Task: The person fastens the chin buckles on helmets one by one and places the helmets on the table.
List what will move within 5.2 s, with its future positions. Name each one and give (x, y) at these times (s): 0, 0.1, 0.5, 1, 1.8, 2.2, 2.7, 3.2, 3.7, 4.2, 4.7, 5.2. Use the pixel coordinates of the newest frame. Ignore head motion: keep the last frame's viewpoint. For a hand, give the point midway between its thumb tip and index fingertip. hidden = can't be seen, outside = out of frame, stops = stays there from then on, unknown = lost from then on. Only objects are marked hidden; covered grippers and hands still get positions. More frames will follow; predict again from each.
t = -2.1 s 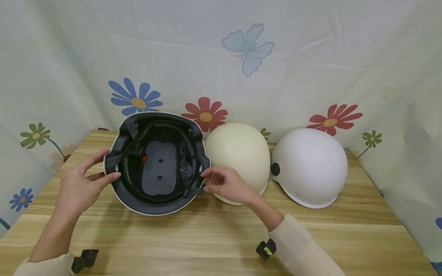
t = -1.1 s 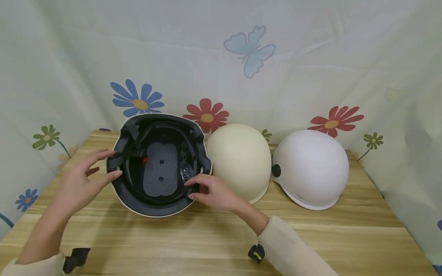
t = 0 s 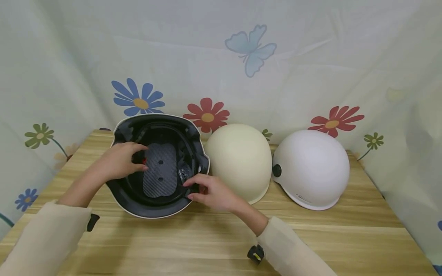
left hand: (146, 158) (145, 158) (138, 156) (126, 158) (130, 165) (138, 168) (140, 166) (134, 153) (125, 158) (128, 162) (131, 158) (137, 159)
right hand: (183, 191) (183, 191) (184, 191) (184, 191) (182, 192) (183, 192) (186, 191) (184, 186) (188, 177) (188, 178) (190, 173) (186, 163)

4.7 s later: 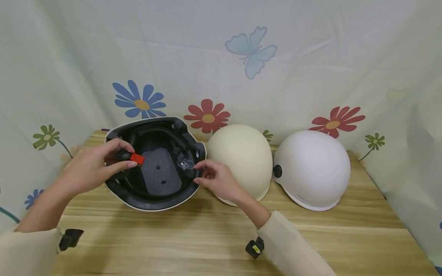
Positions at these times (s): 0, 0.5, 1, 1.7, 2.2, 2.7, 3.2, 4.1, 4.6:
left hand: (132, 159) (138, 160) (142, 162) (146, 161) (148, 162) (148, 164) (148, 164) (145, 162) (146, 161)
right hand: (191, 174) (187, 164) (174, 165) (168, 165) stops

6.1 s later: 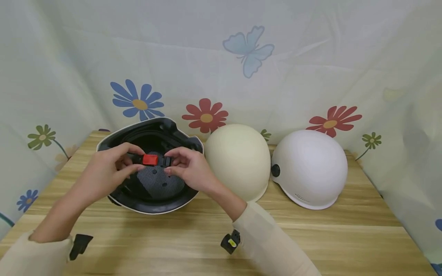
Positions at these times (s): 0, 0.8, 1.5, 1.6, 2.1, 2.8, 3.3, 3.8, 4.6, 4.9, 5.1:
left hand: (142, 162) (144, 162) (145, 163) (145, 162) (148, 161) (148, 160) (148, 159) (147, 157) (150, 157) (148, 161) (146, 170)
right hand: (163, 164) (165, 163) (164, 165) (164, 165) (164, 167) (164, 167) (163, 167) (162, 167) (159, 164) (164, 165) (173, 170)

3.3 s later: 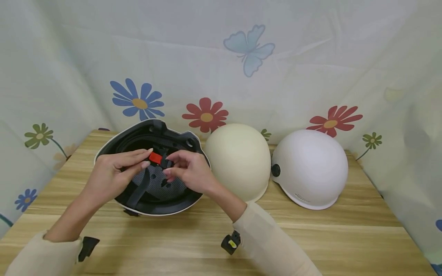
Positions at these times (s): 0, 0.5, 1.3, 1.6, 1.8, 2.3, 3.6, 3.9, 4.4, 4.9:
white helmet with red chin buckle: (151, 167) (153, 168) (154, 169) (150, 169) (149, 170) (153, 168) (153, 159) (152, 158) (156, 159) (154, 151)
left hand: (147, 158) (147, 156) (150, 156) (148, 161) (145, 169) (118, 169) (120, 174) (116, 177) (115, 169) (171, 181)
right hand: (163, 166) (162, 166) (159, 164) (164, 165) (173, 170) (192, 176) (179, 181) (190, 159) (195, 162) (190, 169)

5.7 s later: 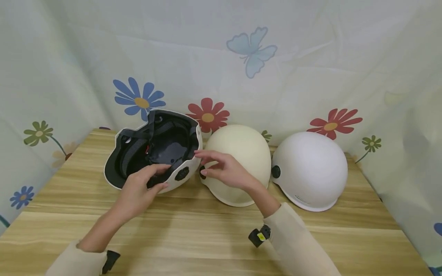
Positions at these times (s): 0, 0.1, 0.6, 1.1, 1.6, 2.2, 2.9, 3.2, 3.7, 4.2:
left hand: (166, 175) (163, 173) (139, 151) (117, 140) (106, 137) (104, 146) (112, 161) (111, 165) (121, 163) (125, 163)
right hand: (195, 164) (197, 162) (199, 165) (199, 166) (197, 167) (195, 162) (194, 162) (191, 163) (188, 166) (187, 168)

